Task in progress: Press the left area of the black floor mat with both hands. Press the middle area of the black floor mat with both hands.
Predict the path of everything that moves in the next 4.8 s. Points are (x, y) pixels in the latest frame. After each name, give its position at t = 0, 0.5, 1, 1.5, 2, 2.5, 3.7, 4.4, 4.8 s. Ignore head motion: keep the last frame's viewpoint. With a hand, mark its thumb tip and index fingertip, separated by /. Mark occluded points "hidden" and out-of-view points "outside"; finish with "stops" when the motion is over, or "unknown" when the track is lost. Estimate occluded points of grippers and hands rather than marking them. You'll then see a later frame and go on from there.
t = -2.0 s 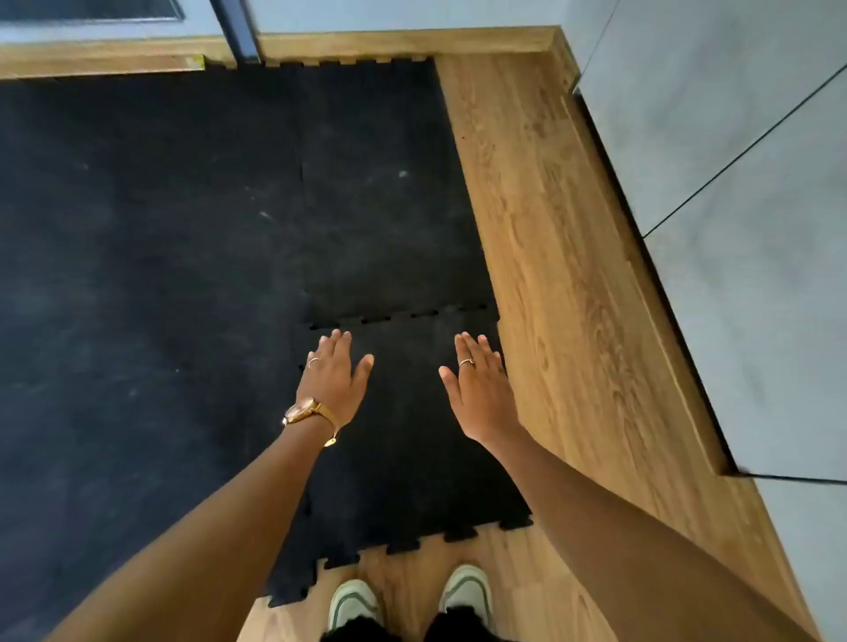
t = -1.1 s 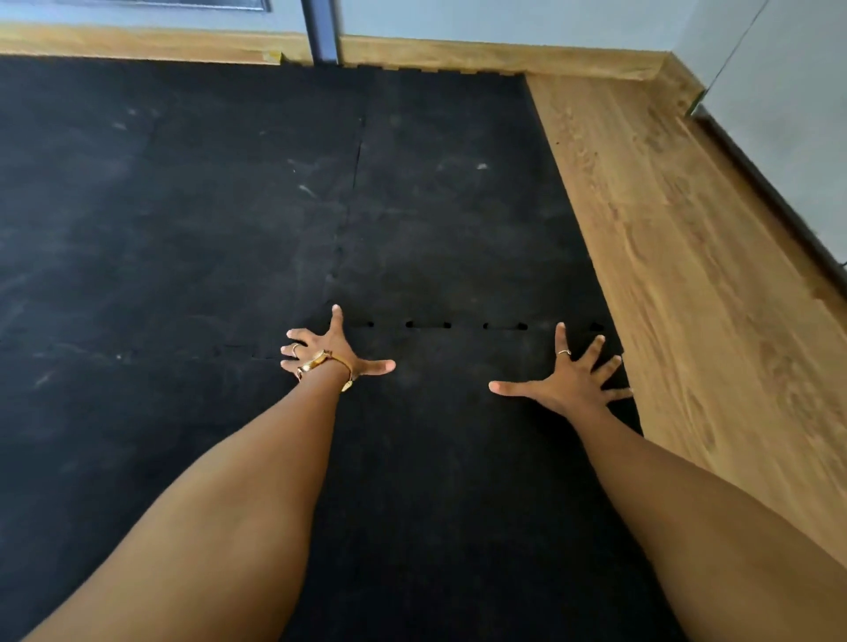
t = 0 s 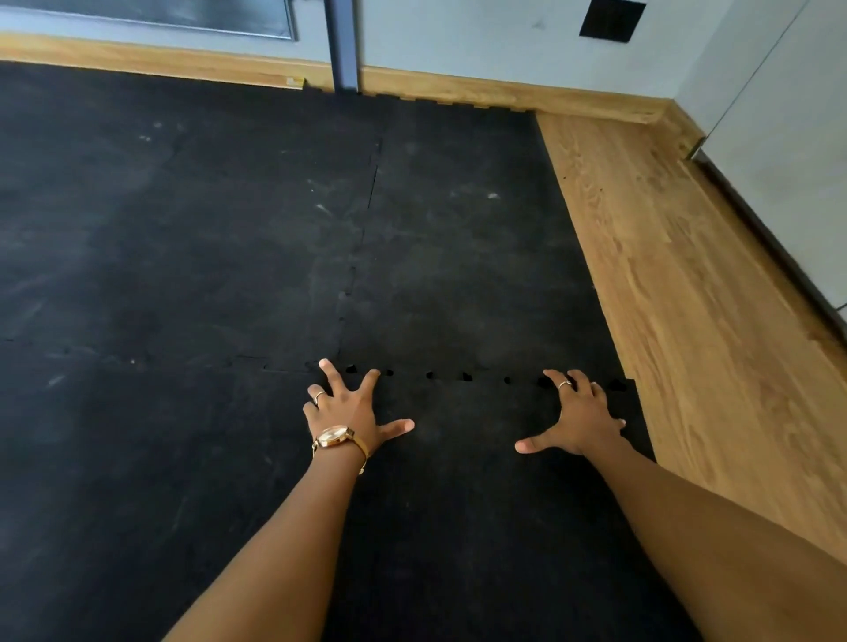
black interlocking floor mat tile: (487, 523) (487, 516) (483, 521) (475, 506) (491, 524) (490, 528) (482, 524) (470, 572) (475, 574)
left hand: (411, 421)/(371, 368) (411, 426)/(362, 361) (467, 439)/(486, 366) (508, 425)/(557, 375) (465, 481)/(462, 373) (392, 464)/(406, 355) (329, 497)/(320, 379) (299, 492)/(326, 400) (285, 558)/(324, 423)
right hand: (519, 447)/(548, 367) (520, 448)/(547, 368) (519, 450)/(598, 378) (576, 469)/(630, 394) (522, 475)/(508, 376) (452, 477)/(453, 375) (388, 481)/(413, 376) (336, 549)/(367, 421) (323, 595)/(364, 448)

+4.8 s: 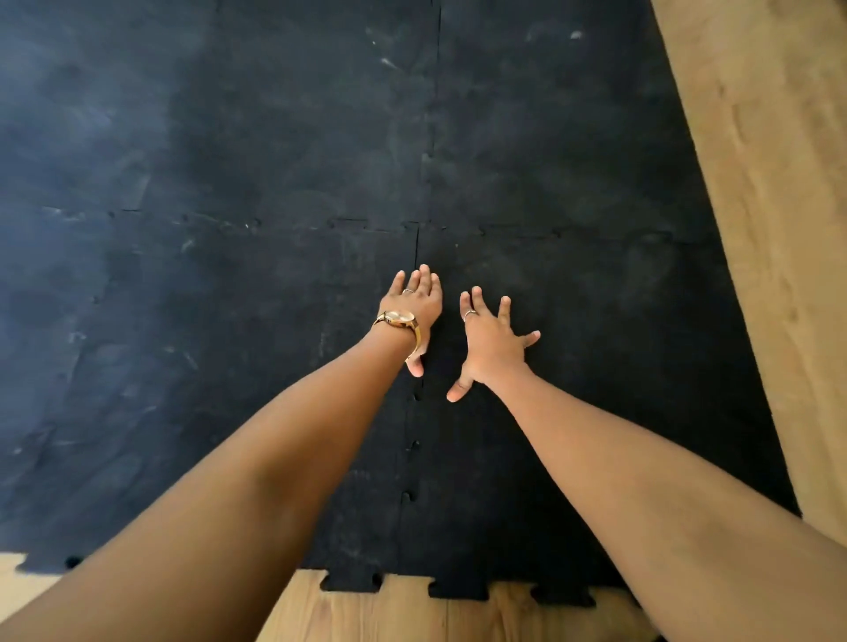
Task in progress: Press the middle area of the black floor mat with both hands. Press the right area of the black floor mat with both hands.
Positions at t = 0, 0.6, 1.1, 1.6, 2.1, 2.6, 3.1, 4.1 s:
left hand: (413, 376)/(430, 273) (415, 441)/(431, 325) (413, 485)/(440, 355) (423, 527)/(429, 425) (445, 439)/(433, 320) (466, 355)/(468, 238) (506, 350)/(505, 236) (455, 415)/(506, 301)
right hand: (449, 400)/(468, 294) (446, 471)/(482, 355) (440, 532)/(472, 395) (446, 567)/(466, 430) (462, 468)/(472, 336) (515, 379)/(511, 262) (553, 351)/(562, 250) (539, 422)/(563, 303)

